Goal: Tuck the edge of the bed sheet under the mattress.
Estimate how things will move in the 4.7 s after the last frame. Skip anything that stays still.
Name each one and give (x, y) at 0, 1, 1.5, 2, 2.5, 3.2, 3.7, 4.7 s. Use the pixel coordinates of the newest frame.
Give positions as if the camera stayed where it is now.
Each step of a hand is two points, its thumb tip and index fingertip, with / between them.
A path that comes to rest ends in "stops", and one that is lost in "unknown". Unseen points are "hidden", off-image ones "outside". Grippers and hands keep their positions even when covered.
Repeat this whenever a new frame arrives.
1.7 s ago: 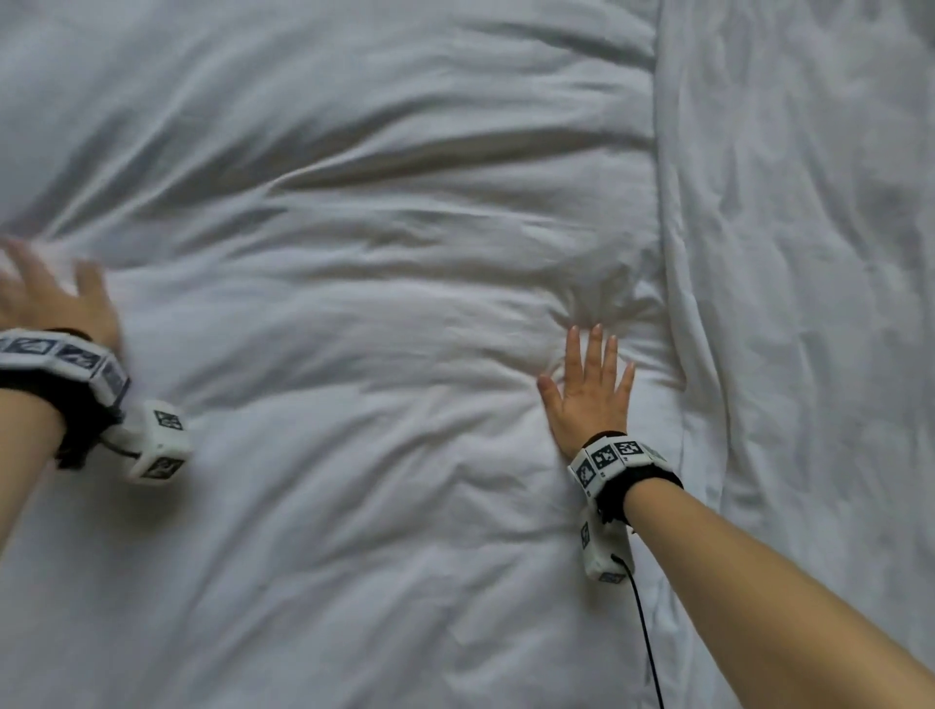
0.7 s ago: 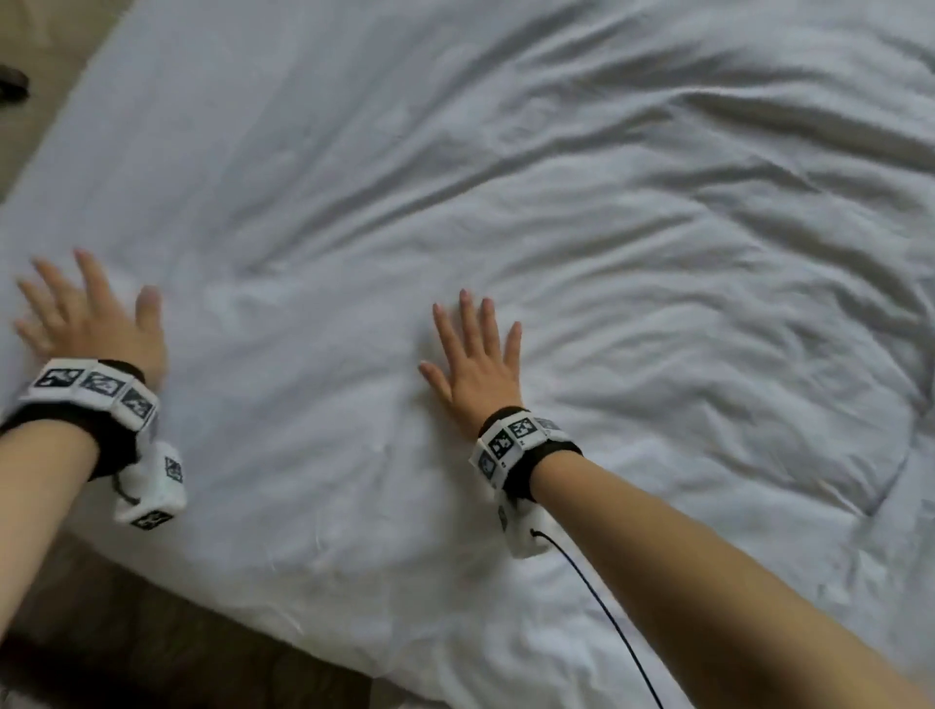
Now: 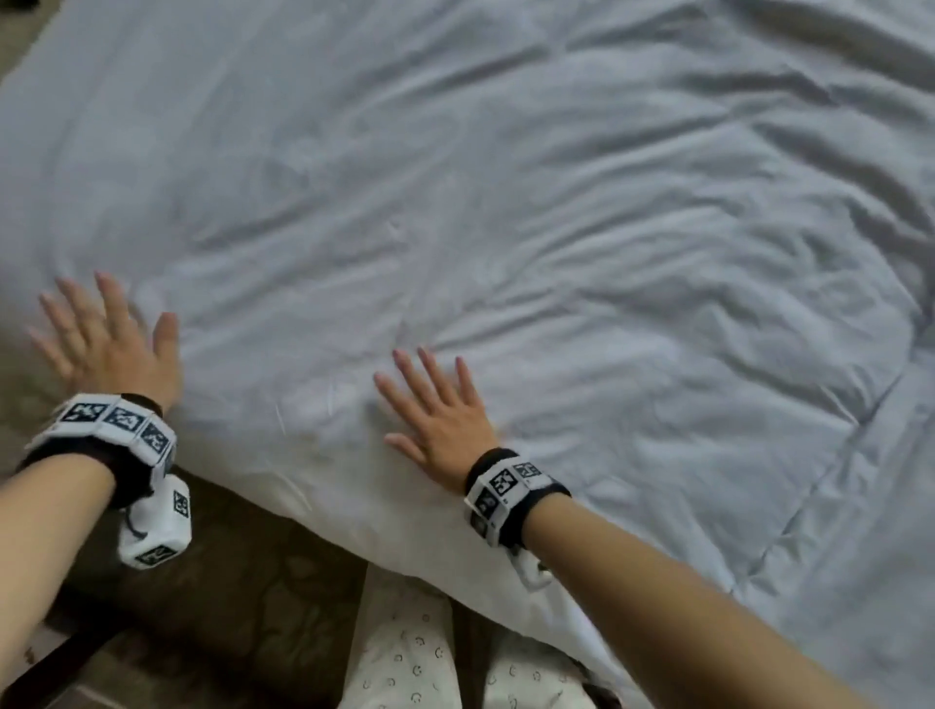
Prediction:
white duvet: (628, 219) (677, 347) (741, 231) (741, 231) (734, 183) (740, 206) (750, 230) (743, 195)
left hand: (173, 318)/(101, 282) (669, 342)/(678, 286) (676, 263)/(687, 195) (679, 108)/(671, 44) (670, 74)/(673, 10) (756, 85)/(766, 19) (697, 17)/outside outside
right hand: (390, 423)/(395, 378) (647, 460)/(701, 431) (733, 463)/(749, 420) outside (853, 158)/(906, 132) (894, 192)/(924, 211) outside/(928, 270) (849, 214)/(896, 199)

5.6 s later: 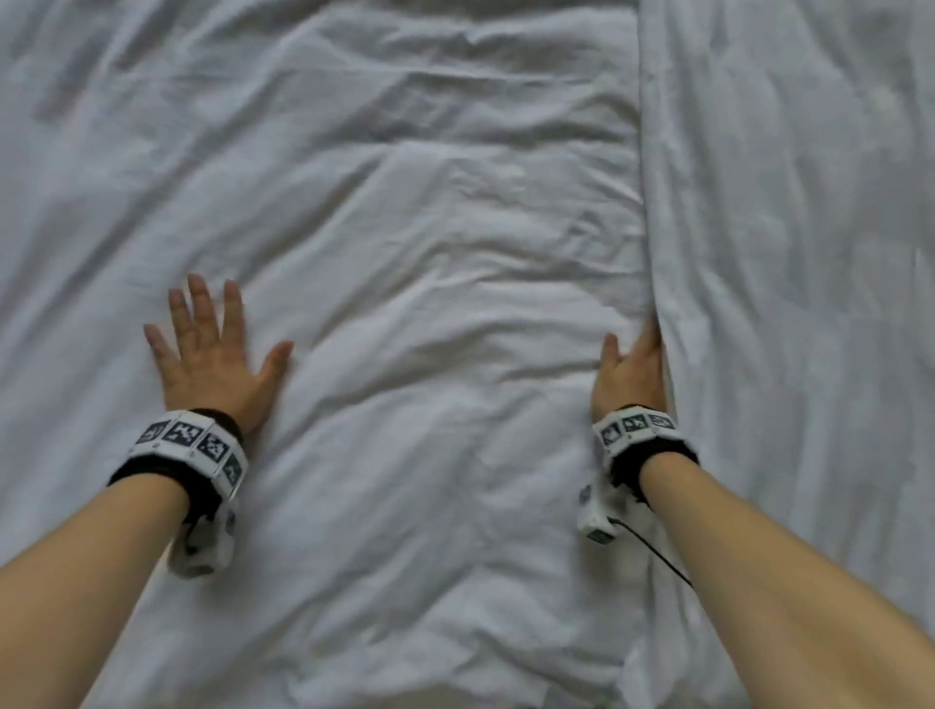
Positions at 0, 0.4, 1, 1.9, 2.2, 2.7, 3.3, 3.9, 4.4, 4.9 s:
white duvet: (467, 263) (472, 308) (502, 363) (479, 516) (483, 526) (465, 480) (423, 77) stops
left hand: (289, 343)/(231, 284) (411, 415)/(393, 350) (415, 507)/(393, 441) outside/(364, 674) (399, 647)/(373, 586) outside outside unknown
right hand: (605, 331)/(653, 315) (450, 389)/(456, 341) (426, 491)/(432, 434) outside/(491, 674) (478, 631)/(494, 573) (596, 635)/(637, 594) outside/(139, 582) unknown

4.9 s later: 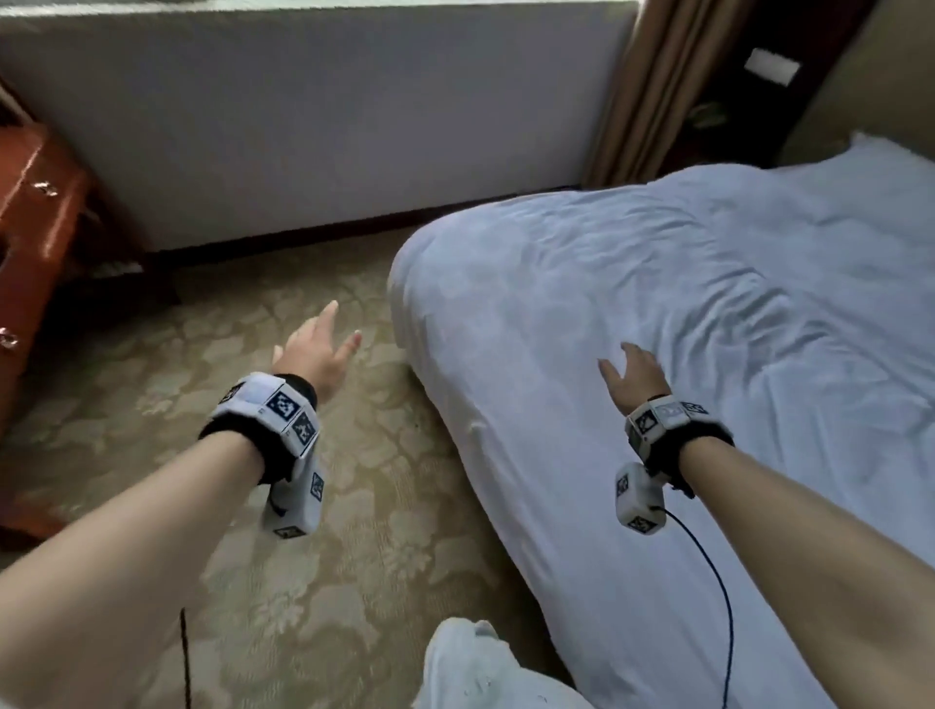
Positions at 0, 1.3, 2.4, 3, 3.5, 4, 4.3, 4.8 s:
white duvet: (701, 365) (701, 365) (701, 365) (701, 365) (663, 381) (672, 391) (672, 389) (694, 383)
left hand: (360, 326)/(335, 298) (436, 59)/(439, 55) (659, 113)/(673, 118) (761, 187)/(781, 189) (737, 222)/(756, 234) (773, 243)/(796, 249) (768, 237)/(789, 245) (771, 195)/(785, 194)
right hand: (602, 359)/(625, 344) (520, 110)/(538, 115) (632, 167)/(637, 181) (694, 216)/(697, 232) (692, 248)/(690, 262) (715, 245)/(713, 263) (716, 242)/(710, 261) (760, 202)/(772, 214)

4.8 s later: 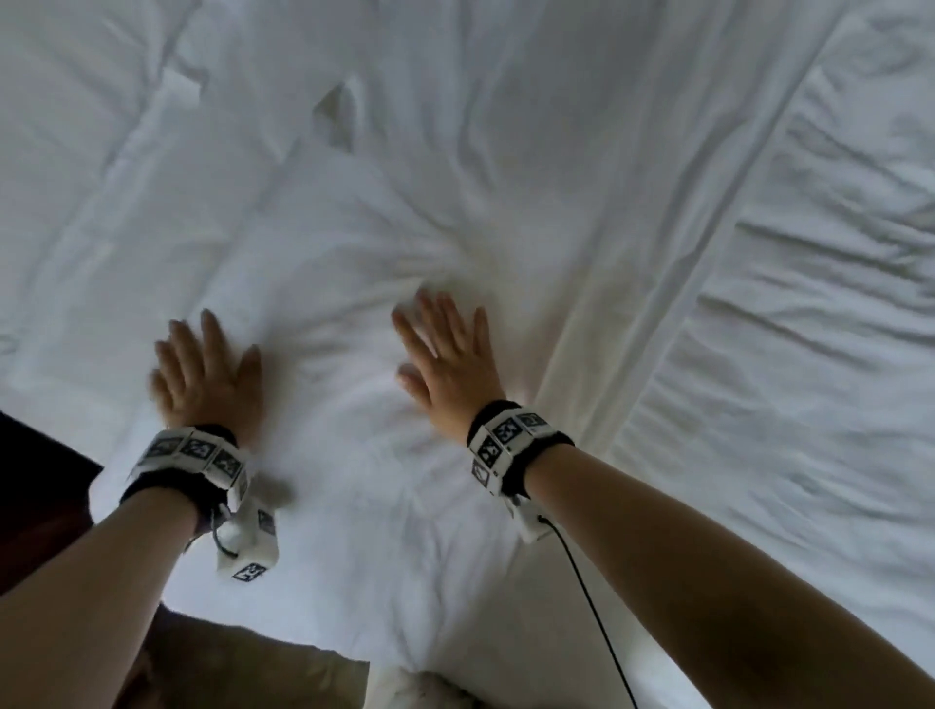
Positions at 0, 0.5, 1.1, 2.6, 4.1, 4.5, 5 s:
white duvet: (599, 307) (562, 213) (609, 272) (713, 322) (815, 483) (792, 564) (794, 605)
left hand: (254, 354)/(208, 318) (164, 403)/(129, 401) (374, 271)/(363, 221) (654, 310)/(650, 216) (742, 441)/(761, 387) (714, 603)/(726, 523) (701, 612)/(722, 551)
right hand: (403, 376)/(400, 327) (346, 249)/(328, 199) (522, 270)/(540, 221) (850, 305)/(900, 309) (929, 601)/outside (835, 671)/(883, 682) (784, 678)/(837, 664)

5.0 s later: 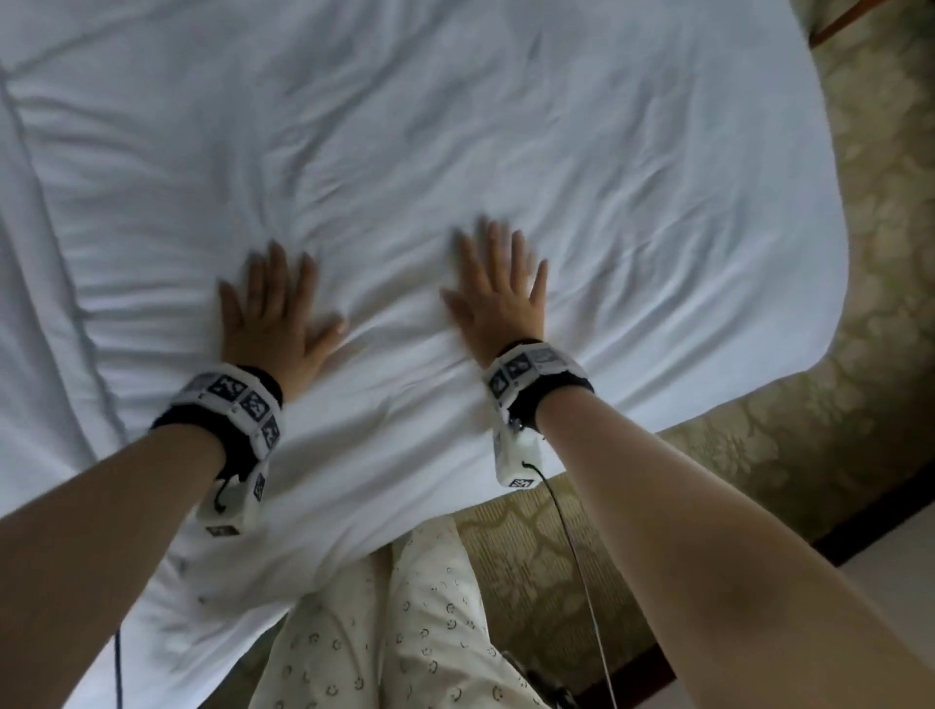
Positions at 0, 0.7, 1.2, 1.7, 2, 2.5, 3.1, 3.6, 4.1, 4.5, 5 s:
white duvet: (409, 234) (395, 279) (518, 224) (576, 198) (601, 168) (408, 165) (97, 313) (42, 332) (32, 359) (75, 394) outside
left hand: (344, 322)/(309, 260) (356, 378)/(319, 314) (520, 365)/(461, 302) (667, 345)/(629, 297) (657, 270)/(629, 206) (357, 314)/(283, 258) outside outside outside (68, 692)/outside outside
right hand: (451, 292)/(474, 237) (450, 338)/(470, 276) (710, 265)/(746, 248) (839, 272)/(878, 284) (747, 221)/(778, 187) (541, 199)/(556, 131) (161, 431)/(145, 379) (116, 313)/(89, 239) (215, 617)/(227, 566) (252, 607)/(187, 552) outside

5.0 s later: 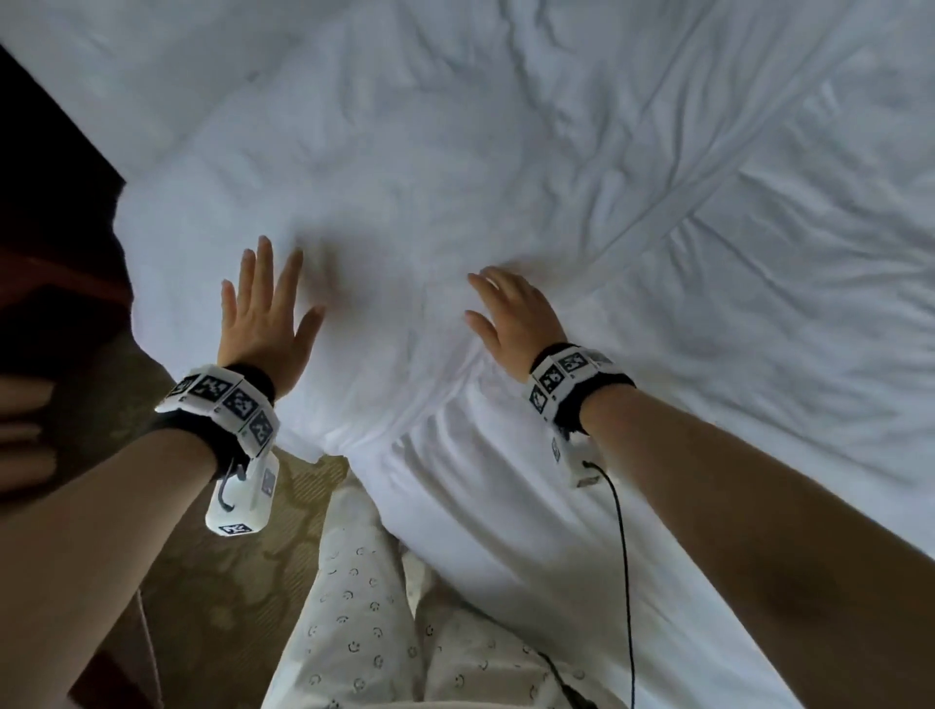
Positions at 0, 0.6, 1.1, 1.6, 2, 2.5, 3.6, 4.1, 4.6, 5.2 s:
white duvet: (584, 278) (587, 86) (536, 94) (579, 134) (637, 151) (659, 191) (696, 233) (734, 275) (757, 352) (757, 441)
left hand: (319, 304)/(293, 248) (357, 66)/(364, 14) (272, 72)/(254, 46) (403, 36)/outside (447, 15)/outside (568, 52)/(572, 10) (643, 168)/(640, 153) (677, 182)/(685, 152) (702, 279)/(723, 247) (701, 352)/(719, 320)
right hand: (464, 311)/(471, 284) (437, 55)/(442, 15) outside (649, 9)/outside (444, 107)/(448, 81) (707, 161)/(742, 138) (834, 210)/(847, 225) (775, 182)/(806, 184) (916, 574)/outside (869, 570)/(891, 605)

